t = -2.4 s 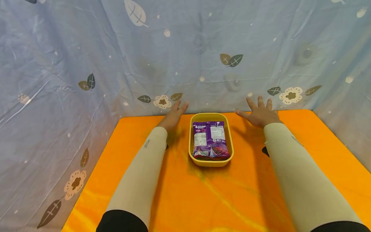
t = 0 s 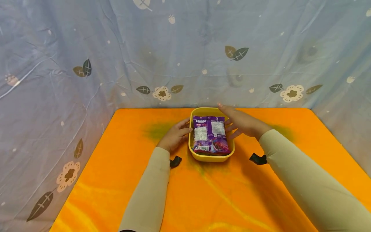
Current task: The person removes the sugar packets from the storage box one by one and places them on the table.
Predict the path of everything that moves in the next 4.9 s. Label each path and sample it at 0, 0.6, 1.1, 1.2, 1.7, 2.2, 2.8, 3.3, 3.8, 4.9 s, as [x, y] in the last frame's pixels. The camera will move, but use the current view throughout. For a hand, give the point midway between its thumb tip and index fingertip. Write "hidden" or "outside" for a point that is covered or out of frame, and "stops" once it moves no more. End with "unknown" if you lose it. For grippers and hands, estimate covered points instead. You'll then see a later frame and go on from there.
purple candy packet: [210, 135] [209, 134] [207, 132] [207, 131] [207, 131] [207, 130] [207, 127] [210, 121] [225, 114] [246, 112]
right hand: [221, 106] [213, 116] [207, 122] [206, 122] [204, 123] [205, 123] [206, 121] [210, 114] [226, 107] [247, 104]

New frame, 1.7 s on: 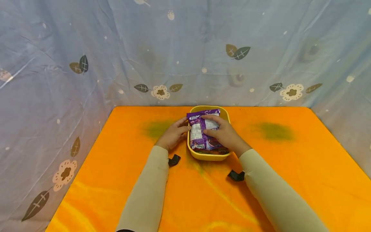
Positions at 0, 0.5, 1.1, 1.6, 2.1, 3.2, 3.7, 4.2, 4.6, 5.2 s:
purple candy packet: [206, 130] [206, 130] [207, 127] [210, 120] [226, 114] [246, 112] [249, 118] [244, 119] stops
right hand: [204, 123] [205, 122] [206, 120] [210, 114] [226, 107] [247, 104] [249, 110] [244, 113] [247, 112] [249, 114]

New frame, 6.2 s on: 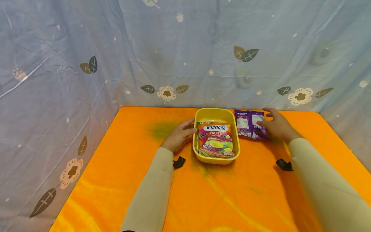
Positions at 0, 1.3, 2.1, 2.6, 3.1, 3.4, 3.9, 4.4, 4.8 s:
right hand: [262, 114] [249, 105] [232, 109] [221, 116] [214, 122] [217, 122] [216, 125] [209, 131] [209, 130]

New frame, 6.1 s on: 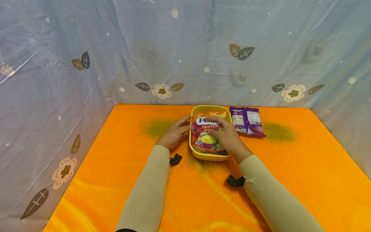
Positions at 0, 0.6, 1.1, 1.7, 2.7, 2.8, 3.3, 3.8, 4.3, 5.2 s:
orange and pink Fox's Fruits candy packet: [209, 132] [210, 131] [212, 128] [215, 124] [238, 121] [240, 120] [252, 119] [266, 118] [273, 122] [281, 123]
right hand: [208, 124] [210, 122] [213, 118] [216, 114] [240, 109] [242, 109] [255, 107] [268, 106] [275, 110] [280, 110]

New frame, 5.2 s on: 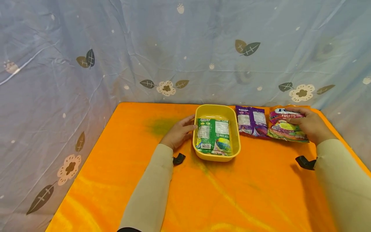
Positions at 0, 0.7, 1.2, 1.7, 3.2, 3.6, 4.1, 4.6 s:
right hand: [288, 111] [285, 115] [293, 116] [295, 117] [271, 100] [262, 98] [247, 101] [233, 108]

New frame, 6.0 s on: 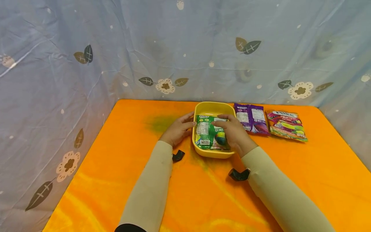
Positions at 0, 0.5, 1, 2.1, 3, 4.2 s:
green Fox's candy packet: [212, 133] [212, 133] [212, 131] [211, 127] [212, 123] [239, 118]
right hand: [216, 119] [210, 122] [209, 124] [213, 118] [215, 115] [245, 109]

